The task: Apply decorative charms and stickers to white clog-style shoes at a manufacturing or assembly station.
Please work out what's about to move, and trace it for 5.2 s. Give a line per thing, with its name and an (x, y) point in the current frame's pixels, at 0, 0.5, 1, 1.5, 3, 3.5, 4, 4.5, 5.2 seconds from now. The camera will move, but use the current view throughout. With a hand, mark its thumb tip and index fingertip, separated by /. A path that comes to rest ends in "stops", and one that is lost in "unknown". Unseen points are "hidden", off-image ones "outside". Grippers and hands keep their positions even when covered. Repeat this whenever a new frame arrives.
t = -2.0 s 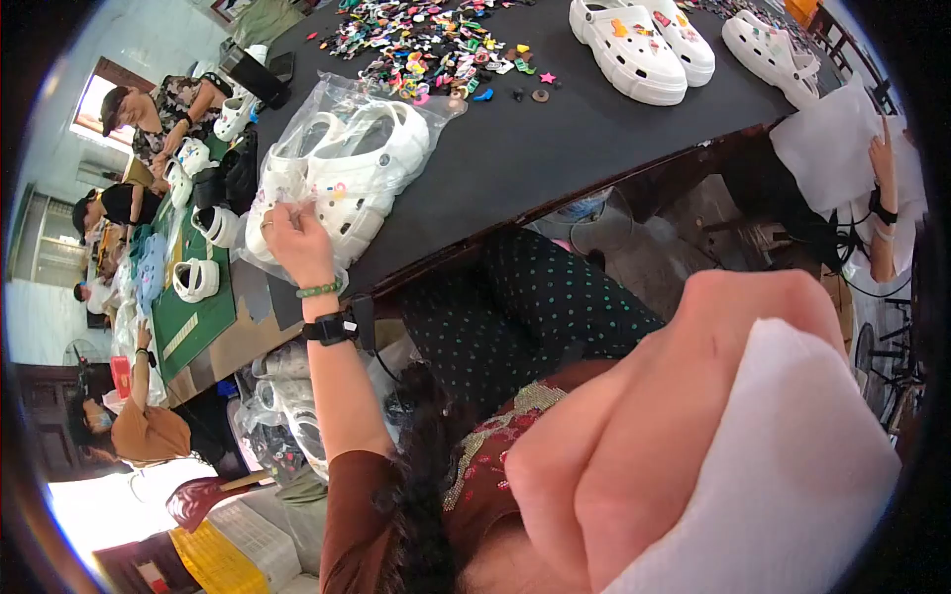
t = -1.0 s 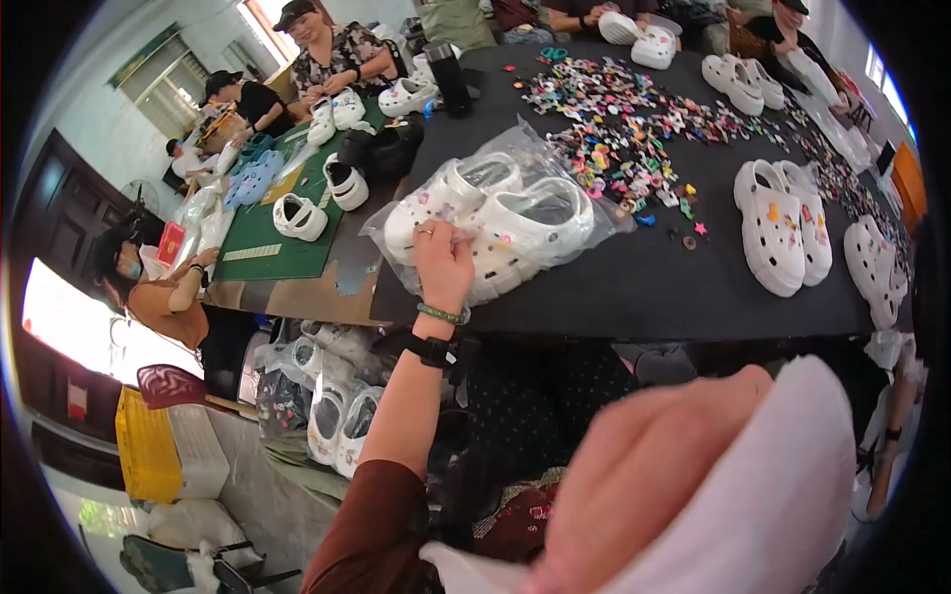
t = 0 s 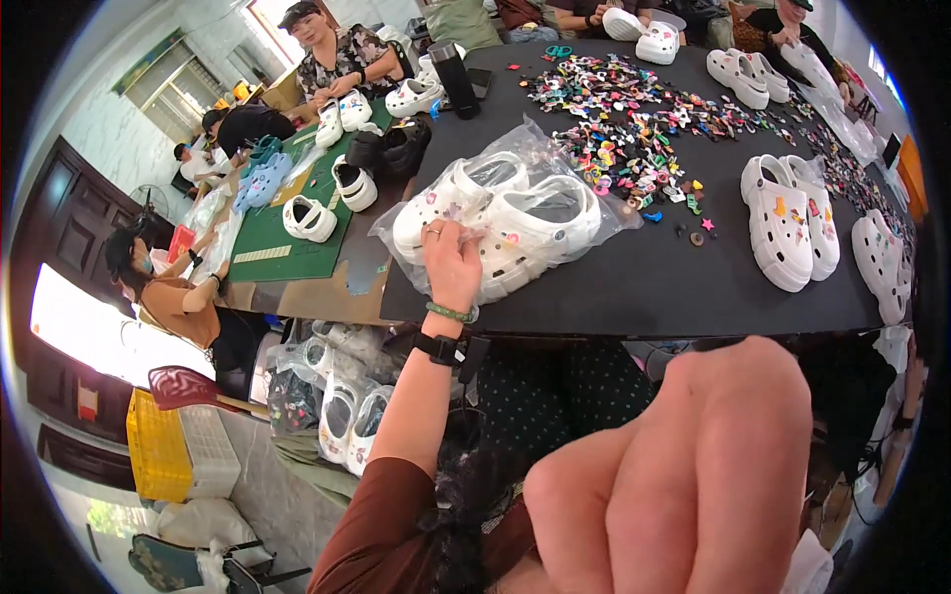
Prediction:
white paper tissue: (807, 566) (806, 575) hidden (657, 319) hidden hidden hidden hidden hidden
clear plastic bag: (502, 211) (502, 211) (502, 211) (502, 211) (503, 249) (501, 241) (544, 248) (598, 285) (378, 332)
white clog with basketball charm: (532, 233) (532, 233) (532, 233) (532, 233) (508, 271) (507, 269) (557, 304) (585, 346) (614, 313)
white clog with avocado charm: (458, 196) (458, 196) (458, 196) (458, 196) (469, 209) (477, 201) (517, 209) (561, 242) (596, 223)
left hand: (470, 240)/(463, 237) (469, 240)/(462, 236) (465, 240)/(457, 238) (471, 241)/(467, 237) (417, 284)/(394, 246) (387, 268)/(379, 260) (411, 270)/(440, 261) (483, 279)/(503, 262) (272, 358)/(275, 351)
right hand: (799, 483)/(770, 501) (796, 476)/(776, 468) (808, 477)/(803, 455) (646, 315)/(645, 281) (541, 239)/(526, 196) (517, 230)/(503, 214) (600, 260)/(576, 245) (626, 298)/(591, 273) (630, 277)/(607, 242)

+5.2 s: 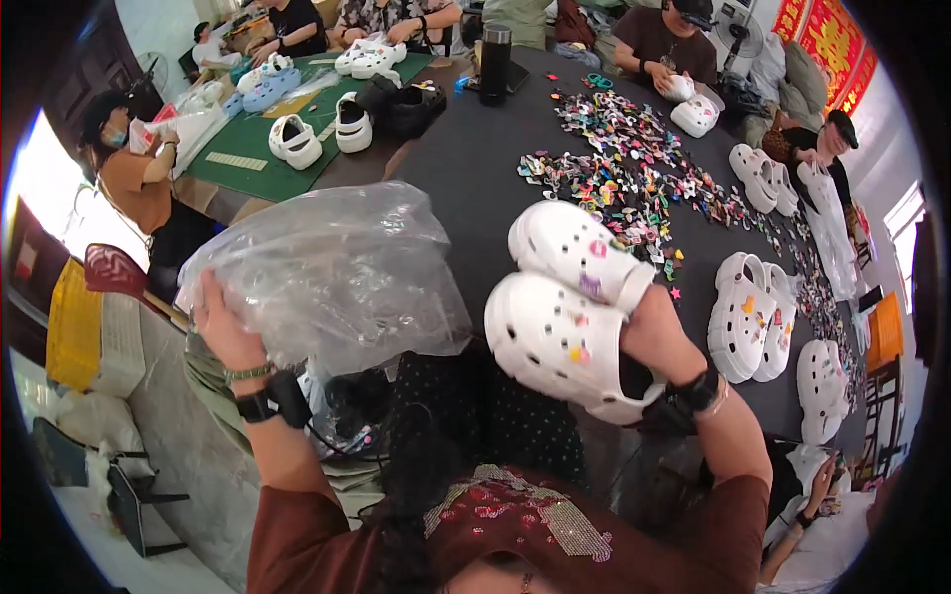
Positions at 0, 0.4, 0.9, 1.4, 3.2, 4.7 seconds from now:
clear plastic bag: (327, 279) (343, 299) (407, 276) (416, 323) (474, 354) (342, 220)
white clog with basketball charm: (568, 345) (546, 266) stops
white clog with avocado charm: (582, 257) (580, 205) (584, 220) stops
left hand: (217, 270)/(223, 263) (270, 319)/(265, 309) (407, 320)/(415, 275) (399, 342)/(404, 325) (465, 379)/(477, 350) (318, 224)/(319, 199)
right hand: (595, 318)/(587, 278) (579, 236)/(581, 211) (598, 272)/(617, 250) (459, 409)/(457, 308) (514, 371)/(479, 328) (656, 326)/(652, 317)

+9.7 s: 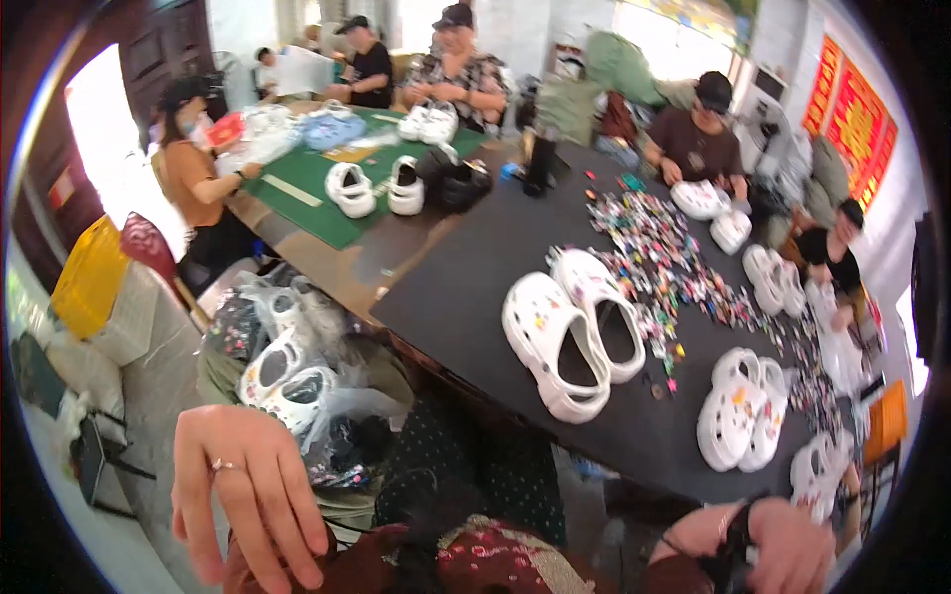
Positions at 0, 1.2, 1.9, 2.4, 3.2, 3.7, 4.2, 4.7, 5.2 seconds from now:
white clog with basketball charm: (554, 345) (550, 338) (532, 318) (539, 316) (523, 327) (532, 278) (517, 282) stops
white clog with avocado charm: (600, 312) (595, 299) (589, 298) (606, 335) (589, 366) (527, 348) stops
left hand: (178, 532)/(221, 578) (564, 422)/(589, 385) (531, 394)/(555, 368) (493, 397)/(524, 381) (572, 362)/(545, 329) (513, 307)/(517, 292) (467, 290)/(470, 266) (521, 301)/(525, 312) (531, 320)/(534, 310)

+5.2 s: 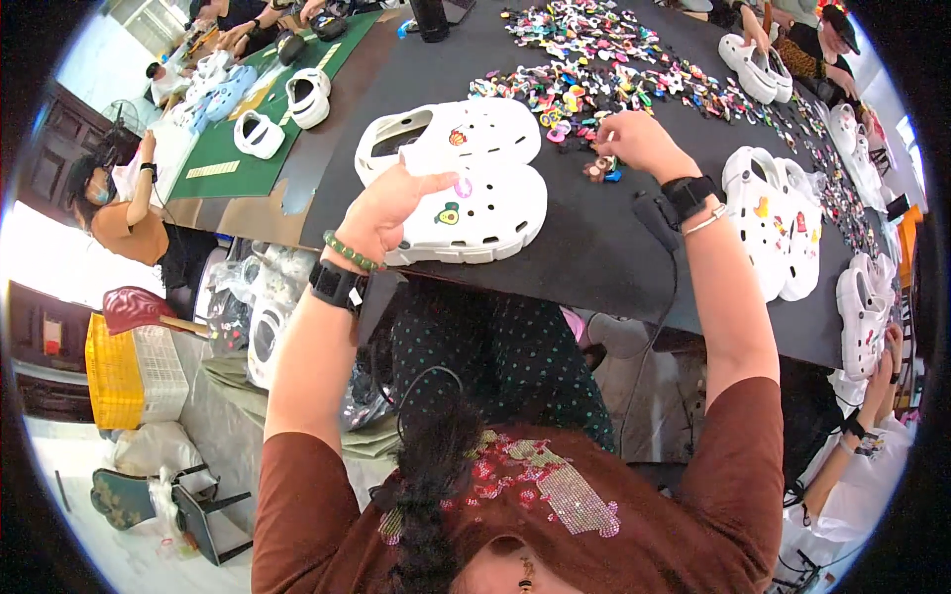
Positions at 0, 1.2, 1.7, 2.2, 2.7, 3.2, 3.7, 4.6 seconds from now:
blue and pink charm: hidden (567, 119) (495, 169) (486, 186) (483, 185) (486, 191) (484, 194) (494, 188)
left hand: (459, 175)/(466, 159) (463, 177)/(472, 159) (465, 182)/(475, 160) (459, 193)/(482, 165) (460, 198)/(478, 162) (463, 206)/(479, 166) (463, 205)/(479, 166) (369, 123)/(369, 133)
right hand: (599, 154)/(602, 144) (573, 130)/(573, 123) (515, 172)/(512, 163) (506, 188)/(504, 177) (505, 188)/(503, 166) (506, 193)/(495, 155) (500, 188)/(492, 156) (572, 123)/(574, 114)

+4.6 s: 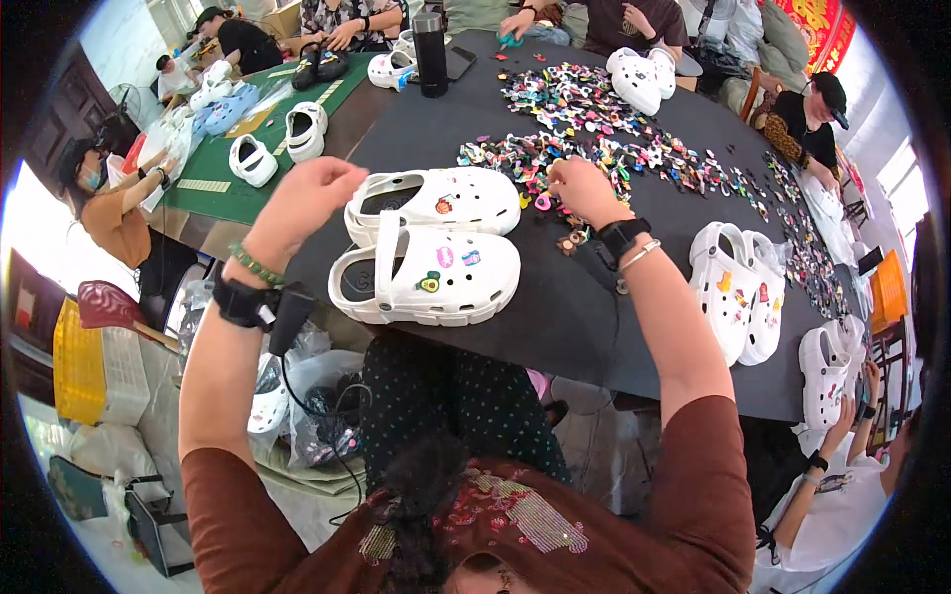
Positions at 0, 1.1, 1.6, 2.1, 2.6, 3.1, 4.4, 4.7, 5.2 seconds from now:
small yellow charm: hidden hidden hidden (513, 163) (484, 173) (483, 175) (496, 185) stops
left hand: (364, 180)/(362, 188) (449, 193)/(455, 194) (444, 198)/(449, 204) (452, 199)/(451, 198) (451, 201)/(450, 200) (451, 207)/(458, 201) (465, 220)/(483, 196) (462, 220)/(479, 200) (458, 213)/(476, 196)
right hand: (551, 194)/(554, 184) (531, 194)/(531, 191) (530, 196)/(533, 194) (506, 172)/(509, 166) (486, 186)/(487, 177) (484, 188)/(488, 174) (495, 207)/(497, 150) (492, 207)/(491, 155) (489, 199)/(489, 158)

